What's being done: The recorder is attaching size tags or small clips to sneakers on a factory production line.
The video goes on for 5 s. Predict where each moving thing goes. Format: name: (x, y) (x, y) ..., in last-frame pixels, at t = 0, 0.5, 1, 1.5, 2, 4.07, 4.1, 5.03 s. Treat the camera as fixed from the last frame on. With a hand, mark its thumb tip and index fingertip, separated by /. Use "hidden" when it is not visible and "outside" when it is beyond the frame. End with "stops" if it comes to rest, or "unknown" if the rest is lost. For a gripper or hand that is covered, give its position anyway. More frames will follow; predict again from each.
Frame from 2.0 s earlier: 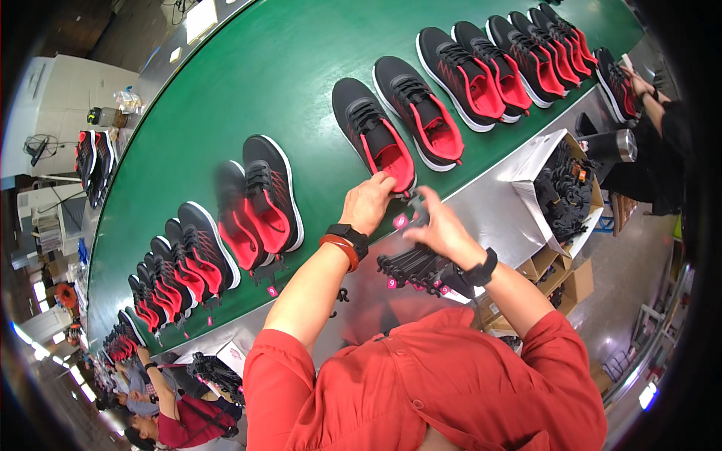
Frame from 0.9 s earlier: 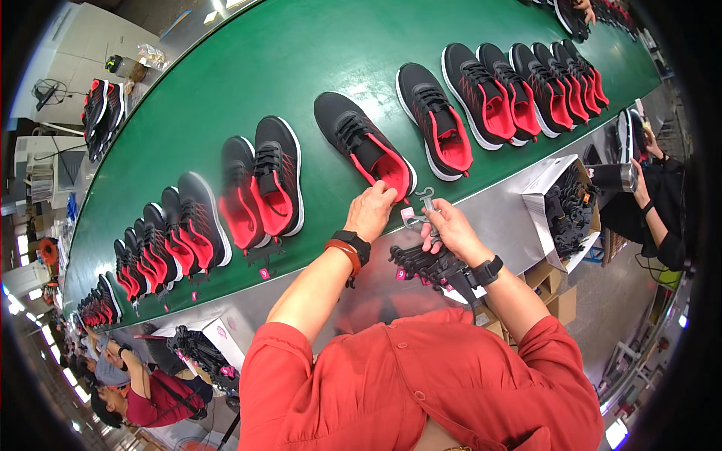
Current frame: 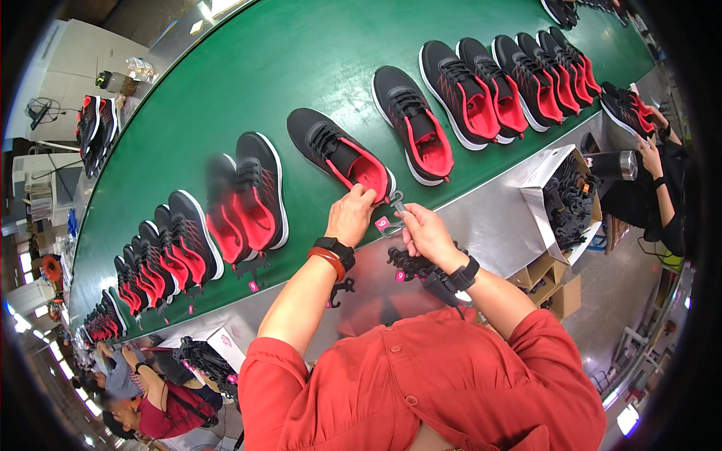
black and red sneaker: (341, 154) (340, 147) (321, 157) (310, 166) (282, 173) (218, 210) (218, 210) (272, 180)
black and red sneaker: (413, 124) (413, 124) (398, 132) (367, 135) (342, 135) (261, 185) stops
black and red sneaker: (458, 95) (458, 95) (458, 95) (458, 95) (458, 95) (458, 95) (458, 95) (391, 113)
black and red sneaker: (492, 90) (492, 90) (492, 90) (492, 90) (492, 90) (492, 90) (492, 90) (437, 108)
black and red sneaker: (565, 70) (565, 70) (565, 70) (565, 70) (565, 70) (565, 70) (565, 70) (545, 73)
black hanger clip with pink size tag: (396, 215) (356, 239) (343, 214) (347, 216) (302, 223) (266, 262) stops
left hand: (371, 206)/(370, 199) (350, 223)/(361, 200) (325, 225)/(340, 200) (328, 224)/(342, 207) (287, 231)/(293, 215) (232, 271)/(236, 251) (228, 273)/(229, 251) (440, 179)/(446, 151)
right hand: (403, 213)/(395, 217) (359, 223)/(355, 233) (424, 190)/(423, 180) (372, 207)/(369, 198) (324, 206)/(324, 200) (283, 211)/(274, 205) (292, 195)/(281, 187) (567, 95)/(570, 86)

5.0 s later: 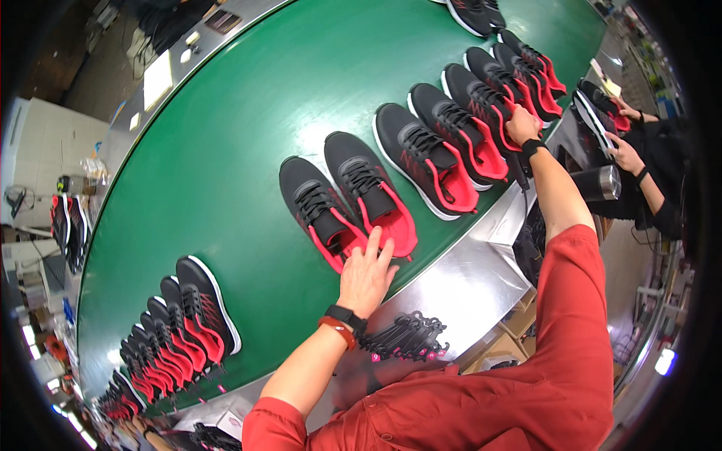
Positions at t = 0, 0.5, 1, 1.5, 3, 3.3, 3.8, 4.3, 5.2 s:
black and red sneaker: (322, 214) (318, 222) (312, 235) (314, 242) (309, 245) (310, 247) (308, 249) (310, 252) (302, 256)
black and red sneaker: (370, 194) (363, 201) (355, 213) (354, 215) (354, 215) (357, 213) (353, 209) (345, 218) (338, 224)
black and red sneaker: (425, 160) (405, 168) (394, 176) (401, 178) stops
black and red sneaker: (458, 135) (452, 134) (436, 145) (432, 154) stops
black and red sneaker: (483, 107) (465, 122) (457, 131) (463, 135) stops
black and red sneaker: (504, 88) (492, 98) (483, 108) (486, 121) stops
black hanger clip with pink size tag: (333, 364) (333, 364) (333, 364) (396, 336) (371, 308) (370, 294) (373, 294) (359, 307) (365, 315)
bunch of black hanger clips: (404, 337) (404, 337) (404, 337) (404, 337) (404, 337) (404, 337) (404, 337) (404, 337) (510, 266)
left hand: (390, 270)/(388, 240) (379, 271)/(377, 257) (373, 282)/(371, 254) (342, 305)/(342, 287) (357, 320)/(366, 287) (348, 320)/(358, 291) (353, 320)/(362, 300) (323, 351)/(334, 306) (493, 288)/(501, 261)
right hand: (511, 121)/(512, 110) (484, 134)/(485, 122) (474, 141)/(476, 117) (430, 339)/(422, 329) (393, 286)/(384, 281) (408, 272)/(398, 258) (394, 281)/(391, 271) (503, 207)/(497, 188) (522, 271)/(519, 242)

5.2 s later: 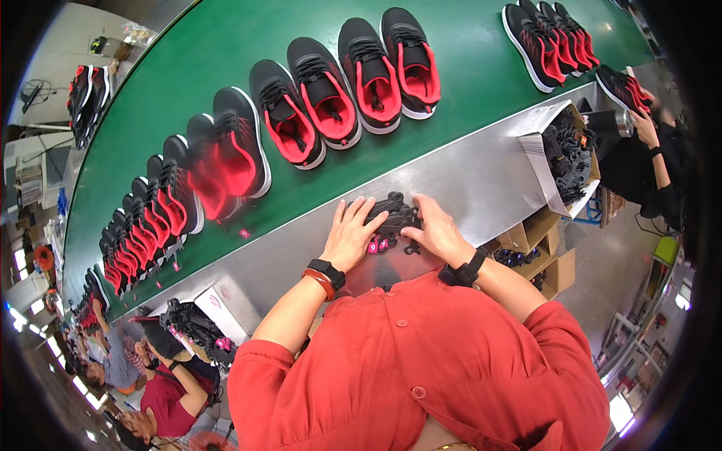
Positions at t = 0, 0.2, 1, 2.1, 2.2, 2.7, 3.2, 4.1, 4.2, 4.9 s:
black and red sneaker: (287, 114) (287, 114) (287, 114) (287, 115) (289, 118) (285, 123) (288, 126) (284, 126) (279, 126) (264, 141)
black and red sneaker: (324, 92) (324, 92) (324, 92) (324, 92) (324, 92) (322, 97) (327, 101) (323, 109) (310, 116) (310, 116)
bunch of black hanger clips: (393, 220) (379, 220) (353, 200) stops
black hanger clip with pink size tag: hidden (417, 228) (390, 164) (302, 190) (302, 191) (315, 172) (308, 175) (306, 184) stops
left hand: (371, 234)/(385, 211) (362, 237)/(375, 215) (332, 218)/(335, 193) (293, 174)/(292, 164) (296, 178)/(304, 155) (304, 187)/(313, 170) (298, 193)/(305, 177) (297, 204)/(314, 171) (284, 200)/(295, 167) (366, 138)/(368, 134)
right hand: (408, 232)/(416, 200) (428, 220)/(420, 200) (401, 171)/(405, 159) (308, 197)/(325, 203) (310, 190)/(326, 201) (358, 146)/(344, 136) (346, 162)/(340, 150) (337, 156)/(326, 148) (361, 153)/(350, 146) (437, 207)/(441, 199)

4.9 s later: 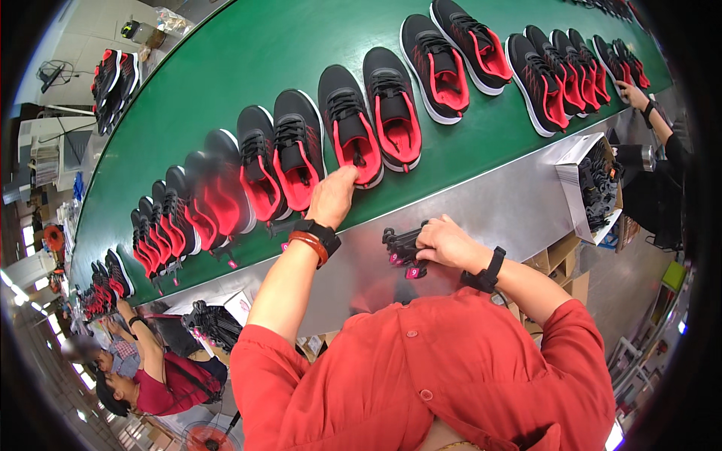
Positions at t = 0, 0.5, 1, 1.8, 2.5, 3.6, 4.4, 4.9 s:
black and red sneaker: (350, 124) (351, 128) (351, 127) (352, 130) (340, 127) (322, 138) stops
black and red sneaker: (434, 68) (434, 68) (434, 68) (434, 68) (434, 68) (434, 77) (433, 77) (426, 82)
black hanger clip with pink size tag: (404, 235) (381, 209) (375, 212) (383, 185) (375, 190) stops
black hanger clip with pink size tag: hidden hidden hidden hidden hidden (460, 157) (465, 156) (461, 133)
left hand: (352, 180)/(354, 176) (358, 191)/(361, 181) (362, 198)/(376, 182) (363, 200)/(376, 179) (340, 203)/(354, 172) (439, 136)/(441, 131) (443, 143)/(459, 118) (438, 149)/(451, 126)
right hand: (420, 254)/(425, 246) (386, 219)/(389, 223) (378, 218)/(388, 226) (412, 174)/(412, 156) (451, 209)/(455, 204) (466, 169)/(459, 153) (470, 157)/(458, 154) (496, 99)/(488, 82)

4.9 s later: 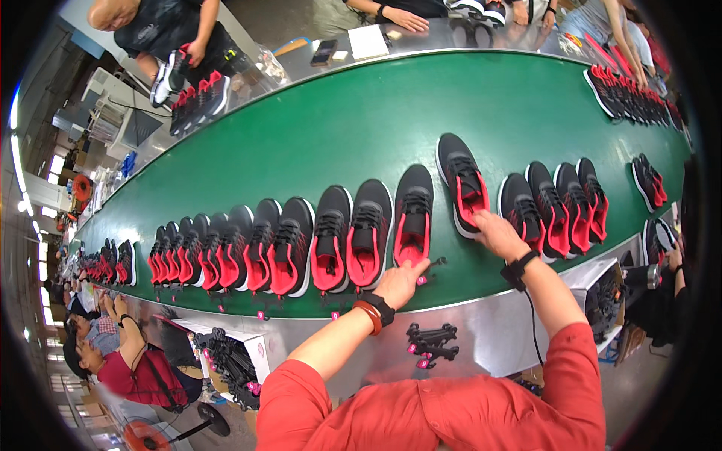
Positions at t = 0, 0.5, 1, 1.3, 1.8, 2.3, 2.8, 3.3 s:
black and red sneaker: (413, 218) (405, 219) (402, 220) (401, 220) (403, 220) (401, 224) (389, 227) (389, 227)
black and red sneaker: (464, 185) (448, 206) (448, 205) (451, 208) (450, 221) (435, 226) stops
black and red sneaker: (521, 219) (521, 219) (521, 219) (521, 219) (521, 219) (521, 219) (518, 231) (511, 230)
black hanger clip with pink size tag: (430, 269) (424, 269) (418, 271) (418, 270) (422, 279) (411, 289) stops
black hanger clip with pink size tag: hidden hidden hidden hidden hidden hidden (472, 328) (515, 299)
left hand: (408, 278)/(426, 260) (406, 275)/(418, 264) (408, 275)/(416, 268) (399, 276)/(410, 265) (401, 281)/(414, 268) (381, 291)/(402, 269) (489, 285)/(506, 266) (493, 280)/(495, 274)
right hand: (479, 237)/(474, 221) (446, 263)/(452, 253) (440, 259)/(444, 260) (435, 258)/(437, 260) (442, 268)/(442, 261) (463, 326)/(469, 325) (466, 354)/(470, 348) (514, 311)/(514, 296)

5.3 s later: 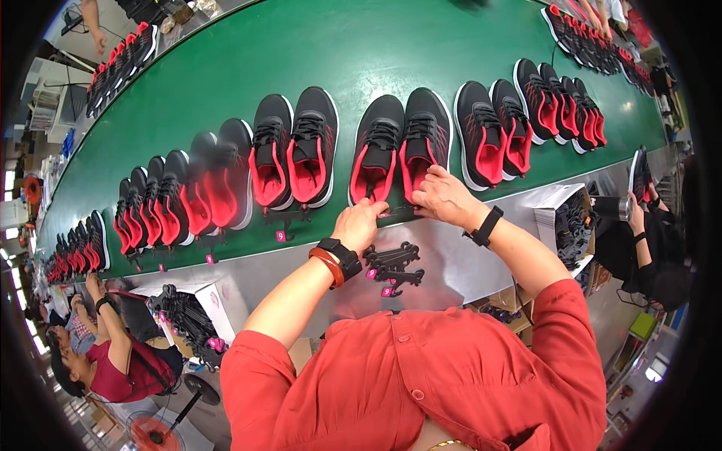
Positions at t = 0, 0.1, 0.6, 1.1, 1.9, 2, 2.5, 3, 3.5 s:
black and red sneaker: (376, 152) (376, 151) (372, 143) (359, 130) (354, 134) stops
black and red sneaker: (425, 144) (425, 143) (425, 128) (411, 130) stops
black and red sneaker: (478, 135) (478, 135) (478, 135) (478, 135) (478, 135) (478, 131) (467, 131) (464, 127) (446, 131)
black and red sneaker: (511, 129) (511, 129) (511, 129) (511, 129) (511, 129) (511, 129) (511, 129) (511, 129) (494, 128)
black hanger clip with pink size tag: (395, 213) (394, 211) (391, 204) (391, 203) (371, 201) stops
black hanger clip with pink size tag: hidden hidden hidden hidden (411, 246) (413, 246) (468, 208) (462, 200) (449, 187)
left hand: (369, 218)/(384, 207) (369, 217)/(383, 207) (373, 205)/(384, 195) (372, 205)/(385, 192) (439, 182)/(455, 166) (454, 182)/(467, 169) (451, 187)/(453, 184) (449, 188)/(466, 169) (430, 195)/(446, 177)
right hand: (420, 212)/(423, 202) (419, 210)/(421, 200) (413, 196)/(416, 191) (415, 192)/(409, 183) (414, 271)/(416, 269) (416, 277)/(421, 269) (476, 219)/(475, 204) (472, 197)/(462, 194) (494, 186)/(492, 170)

